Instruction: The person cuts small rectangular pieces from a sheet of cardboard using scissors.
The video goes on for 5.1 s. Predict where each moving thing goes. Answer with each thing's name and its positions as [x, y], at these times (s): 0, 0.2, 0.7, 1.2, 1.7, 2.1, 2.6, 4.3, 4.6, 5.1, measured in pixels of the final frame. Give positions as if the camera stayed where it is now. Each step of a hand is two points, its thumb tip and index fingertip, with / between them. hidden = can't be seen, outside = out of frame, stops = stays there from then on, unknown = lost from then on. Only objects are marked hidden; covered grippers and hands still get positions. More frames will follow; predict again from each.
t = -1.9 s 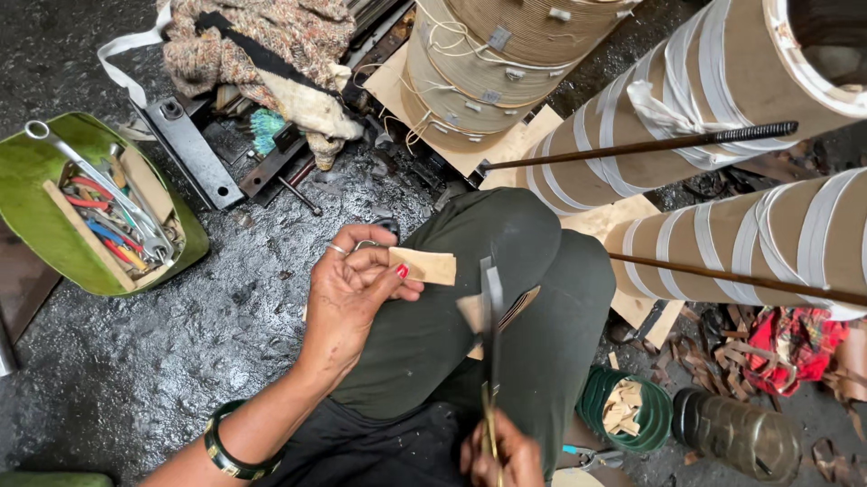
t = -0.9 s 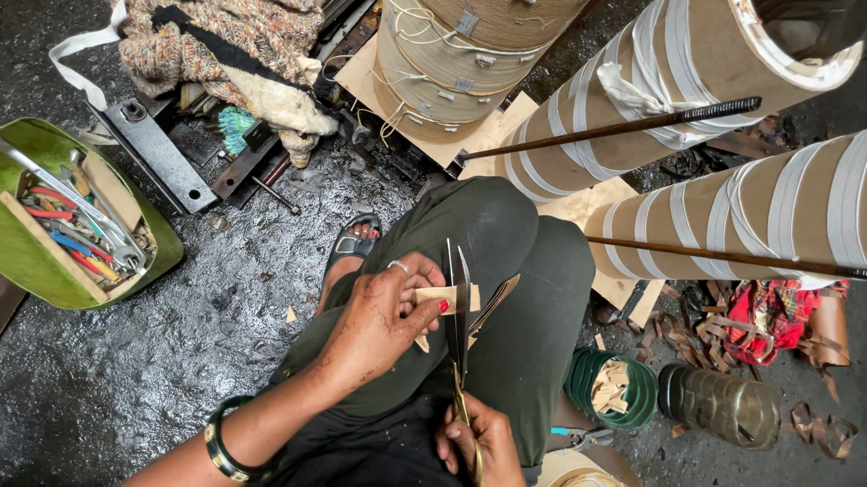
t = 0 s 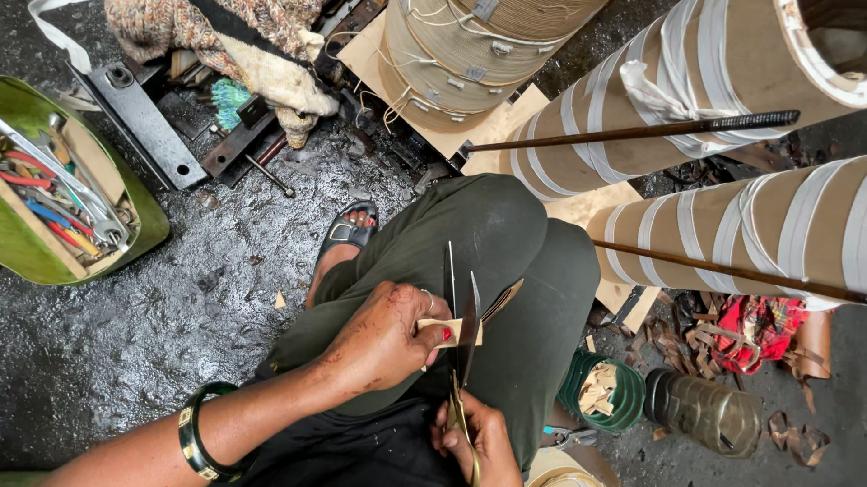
brass-handled scissors: [455, 372] [455, 370] [452, 374] [451, 364] [452, 369] [444, 359] [443, 357] [435, 281] [493, 326] [561, 393]
small cardboard piece: [451, 331] [448, 326] [449, 342] [436, 333] [437, 347] [440, 335] [442, 340] [427, 341] [425, 333] [475, 392]
left hand: [443, 328]/[450, 329] [438, 326]/[448, 318] [438, 341]/[454, 335] [439, 331]/[446, 336] [447, 338]/[445, 352] [442, 325]/[444, 336] [444, 327]/[443, 338] [440, 342]/[439, 342] [423, 320]/[446, 331] [477, 371]/[496, 348]
right hand: [440, 428]/[440, 421] [434, 419]/[440, 425] [431, 417]/[432, 419] [430, 416]/[433, 414] [446, 443]/[426, 406] [421, 400]/[427, 414] [418, 399]/[422, 412] [433, 333]/[447, 324] [463, 367]/[485, 367] [496, 404]/[531, 395]

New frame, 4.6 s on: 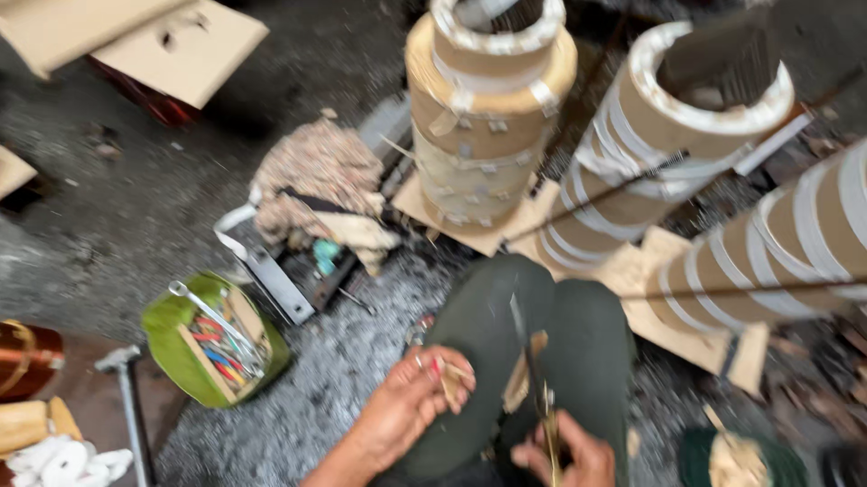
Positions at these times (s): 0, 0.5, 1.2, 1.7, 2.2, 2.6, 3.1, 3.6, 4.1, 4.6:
brass-handled scissors: [542, 392] [578, 421] [572, 395] [580, 406] [578, 402] [569, 403] [545, 377] [564, 384] [584, 391] [604, 398]
small cardboard piece: [448, 381] [494, 424] [517, 428] [527, 436] [528, 436] [526, 431] [472, 416] [478, 393] [487, 363] [498, 322]
left hand: [444, 370]/[466, 379] [487, 402]/[509, 386] [519, 424]/[536, 398] [529, 420]/[545, 402] [530, 421]/[544, 404] [516, 435]/[534, 413] [470, 403]/[485, 386] [513, 377]/[522, 357] [558, 355]/[561, 320] [493, 330]/[474, 286]
right hand: [522, 439]/[544, 436] [520, 438]/[550, 426] [535, 434]/[552, 422] [545, 443]/[555, 429] [544, 439]/[550, 426] [541, 430]/[549, 423] [544, 433]/[561, 424] [551, 423]/[572, 405] [611, 456]/[628, 435] outside/[581, 466]

